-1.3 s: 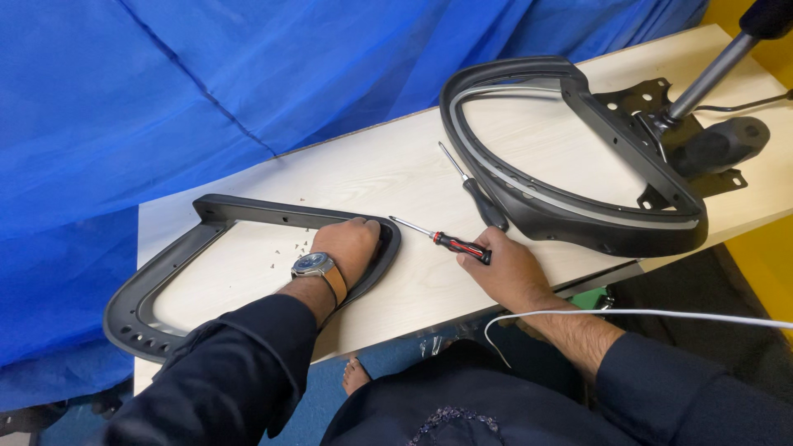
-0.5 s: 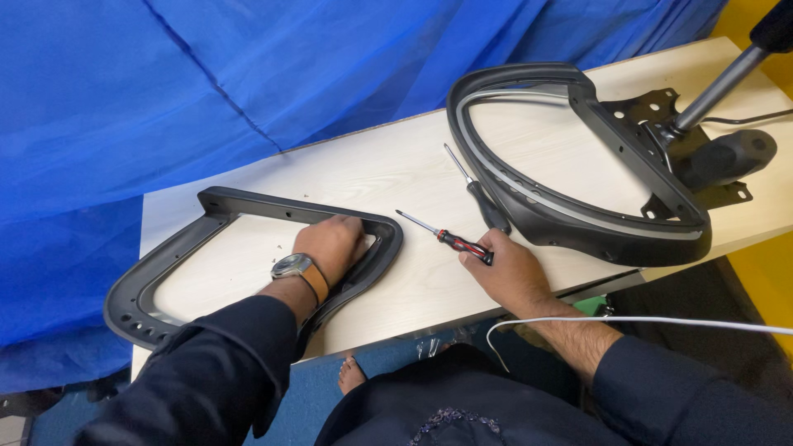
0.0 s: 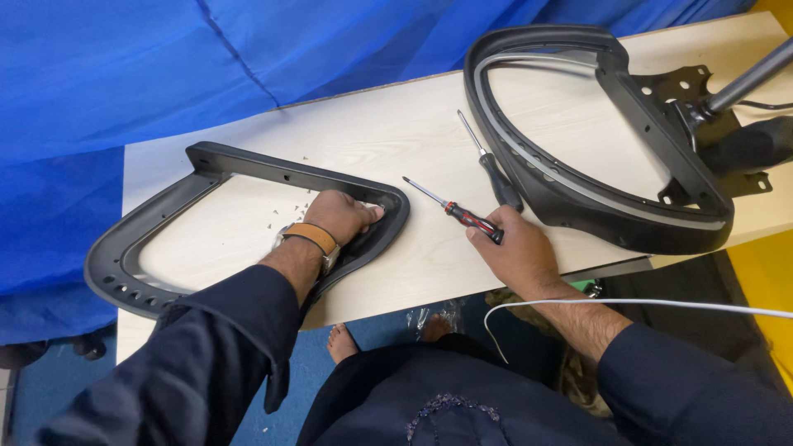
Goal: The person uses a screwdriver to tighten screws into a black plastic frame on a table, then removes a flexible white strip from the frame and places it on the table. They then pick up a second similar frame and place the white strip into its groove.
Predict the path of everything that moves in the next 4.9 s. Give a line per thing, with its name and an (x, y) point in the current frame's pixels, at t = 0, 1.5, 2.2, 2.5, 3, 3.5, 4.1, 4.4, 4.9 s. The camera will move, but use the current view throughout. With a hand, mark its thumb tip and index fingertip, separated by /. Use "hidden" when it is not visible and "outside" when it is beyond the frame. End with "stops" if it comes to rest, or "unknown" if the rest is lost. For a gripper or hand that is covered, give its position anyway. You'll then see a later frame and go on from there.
black plastic armrest frame: (242, 232) (242, 232) (242, 232) (242, 232) (245, 265) (191, 252) (211, 177) (251, 192) (208, 193)
red and black screwdriver: (456, 212) (435, 212) (408, 212) (316, 225) (208, 306) stops
curved silver-white trim strip: hidden hidden hidden hidden hidden hidden (180, 131) (218, 100) (187, 102)
left hand: (381, 213)/(361, 229) (380, 210)/(368, 211) (288, 221)/(285, 221) (263, 219)/(259, 222) (149, 272)/(150, 273) (74, 286)/(87, 286) (68, 236)/(117, 209) (74, 228)/(128, 238) (37, 244)/(98, 251)
right hand: (470, 232)/(491, 230) (463, 236)/(484, 235) (456, 234)/(479, 227) (407, 250)/(421, 223) (351, 307)/(335, 294) (316, 278)/(317, 241) (377, 174)/(374, 148) (416, 143)/(407, 160) (311, 161)/(311, 87)

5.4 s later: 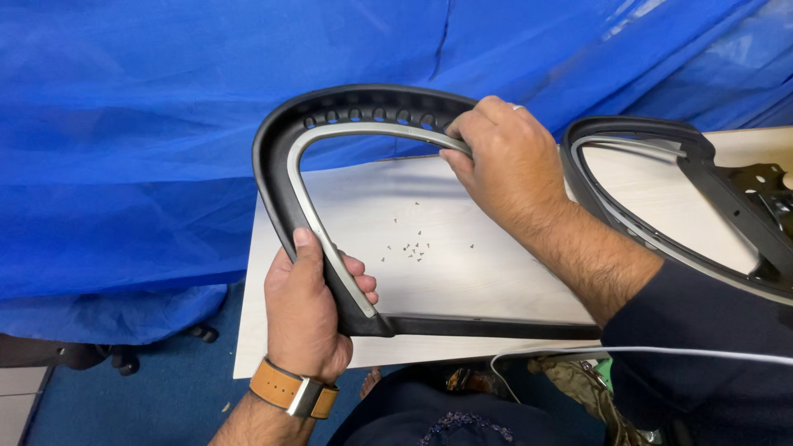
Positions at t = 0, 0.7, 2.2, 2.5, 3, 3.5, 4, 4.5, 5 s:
black plastic armrest frame: (409, 213) (408, 226) (399, 258) (375, 278) (342, 269) (341, 276) (341, 262) (342, 266) (347, 272)
curved silver-white trim strip: (415, 133) (439, 67) (631, 168) stops
left hand: (300, 228)/(331, 242) (296, 232)/(327, 245) (263, 251)/(294, 265) (237, 245)/(264, 262) (216, 181)/(255, 212) (277, 238)/(260, 214) (281, 207)/(265, 184) (287, 205)/(270, 178) (303, 201)/(283, 173)
right hand: (446, 158)/(458, 140) (490, 113)/(511, 111) (548, 182)/(522, 194) (452, 269)/(458, 236) (411, 288)/(420, 282) (375, 313)/(415, 307) (378, 312)/(418, 304) (399, 285)/(422, 295) (401, 293)/(418, 300)

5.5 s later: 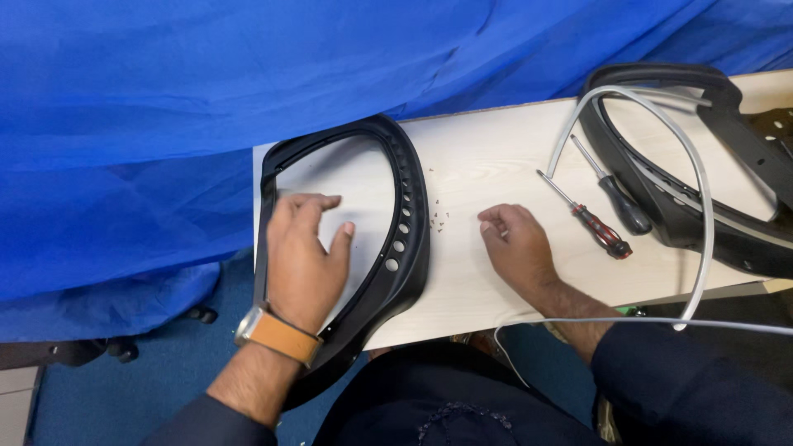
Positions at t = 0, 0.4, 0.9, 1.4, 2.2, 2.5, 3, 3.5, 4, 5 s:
black plastic armrest frame: (341, 251) (341, 251) (318, 252) (317, 251) (318, 249) (314, 249) (316, 243) (318, 242) stops
left hand: (348, 232)/(335, 206) (469, 325)/(474, 294) (384, 317)/(340, 254) (381, 317)/(337, 272) (388, 311)/(342, 266) (387, 313)/(342, 269) (388, 307)/(346, 264) (392, 307)/(348, 257) (397, 309)/(353, 259) (479, 294)/(474, 253)
right hand: (484, 226)/(486, 220) (460, 229)/(474, 187) (411, 310)/(399, 264) (379, 304)/(372, 259) (390, 253)/(387, 200) (398, 222)/(407, 174) (459, 204)/(462, 174) (461, 178)/(449, 165) (451, 184)/(425, 179) (601, 214)/(595, 207)

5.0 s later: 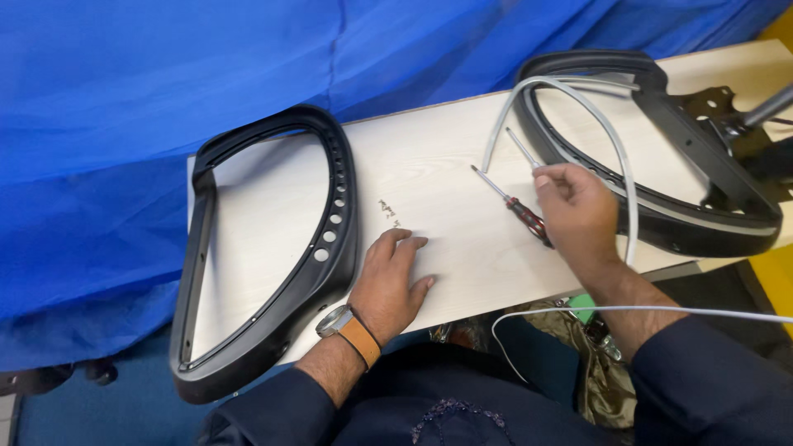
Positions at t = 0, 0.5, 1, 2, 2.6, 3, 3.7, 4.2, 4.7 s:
curved silver-white trim strip: (605, 121) (634, 124) (771, 37) (749, 77) (704, 64) (713, 72) (696, 0) (442, 114) (355, 153)
curved silver-white trim strip: (560, 151) (560, 151) (560, 151) (595, 121) (678, 60) (698, 81) outside (544, 64) (417, 120)
left hand: (431, 280)/(422, 240) (459, 268)/(454, 244) (474, 265)/(465, 245) (469, 270)/(460, 251) (471, 270)/(461, 251) (459, 270)/(452, 252) (477, 246)/(468, 226) (302, 218)/(307, 197) (231, 260)/(239, 249)
right hand: (543, 186)/(539, 181) (617, 226)/(628, 235) (761, 127)/(740, 150) (650, 156)/(651, 154) (693, 120)/(726, 108) (708, 150)/(738, 140) (739, 116)/(716, 120) (575, 180)/(560, 202) (462, 221)/(455, 231)

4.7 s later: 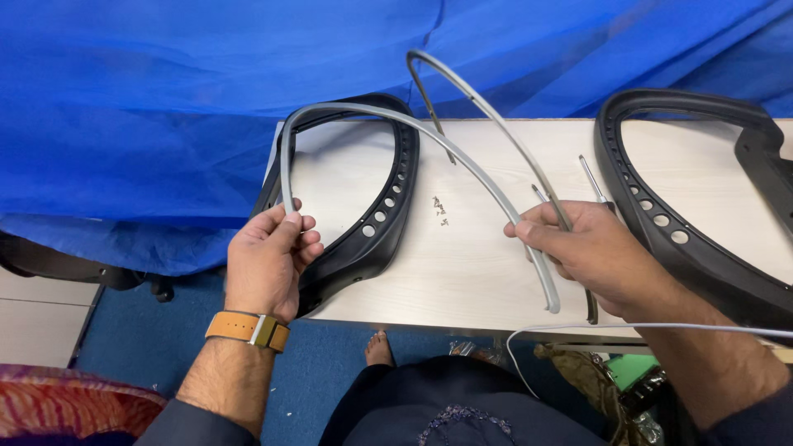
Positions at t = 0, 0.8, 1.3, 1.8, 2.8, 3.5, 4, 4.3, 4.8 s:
curved silver-white trim strip: (440, 139) (435, 165) (412, 133) (402, 161) (393, 162) (391, 162) (383, 151) stops
curved silver-white trim strip: (502, 124) (412, 165) (472, 117) (481, 125) (447, 138) (439, 153) (399, 192) (455, 186) (594, 143)
left hand: (296, 215)/(304, 207) (431, 227)/(432, 229) (350, 230)/(355, 220) (335, 246)/(338, 236) (330, 247)/(319, 257) (340, 243)/(324, 241) (400, 197)/(414, 194) (450, 188)/(470, 191) (586, 132)/(585, 143)
right hand: (521, 231)/(510, 240) (410, 264)/(412, 279) (508, 206)/(492, 232) (505, 205)/(489, 226) (487, 212)/(470, 226) (477, 217)/(465, 228) (469, 268)/(473, 263) (526, 276)/(524, 253) (707, 262)/(704, 246)

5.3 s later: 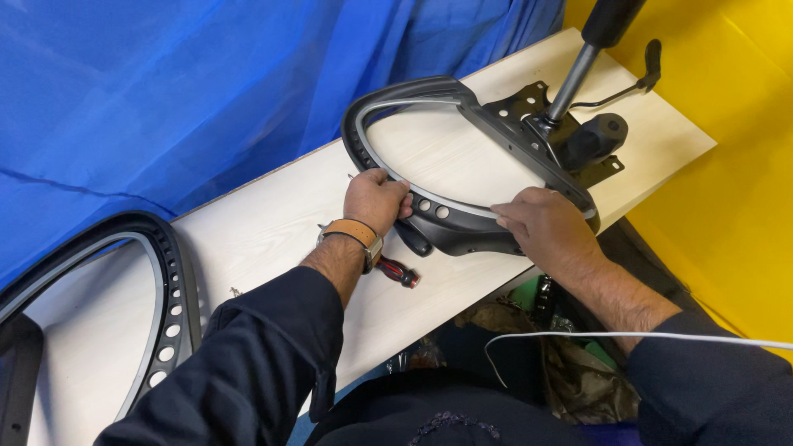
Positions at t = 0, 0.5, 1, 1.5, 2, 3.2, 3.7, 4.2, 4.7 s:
red and black screwdriver: (385, 265) (385, 265) (385, 265) (385, 265) (385, 265) (317, 300) (279, 339) (243, 353) (63, 430)
black-handled screwdriver: (406, 232) (406, 232) (406, 232) (406, 232) (406, 232) (406, 232) (379, 234) (324, 292) (105, 427)
curved silver-white trim strip: (403, 183) (401, 184) (404, 183) (413, 190) (413, 202) stops
left hand: (405, 183)/(394, 177) (417, 195)/(404, 193) (418, 204)/(403, 190) (331, 304)/(332, 289) (286, 370)/(289, 353) (326, 365)/(296, 333) (299, 354)/(305, 342) (266, 367)/(278, 350) (122, 415)/(140, 406)
right hand: (501, 223)/(496, 213) (499, 221)/(500, 212) (506, 215)/(501, 210) (505, 218)/(504, 200) (388, 273)/(385, 266) (322, 318)/(316, 289) (387, 282)/(390, 243) (330, 313)/(325, 304) outside/(127, 417)

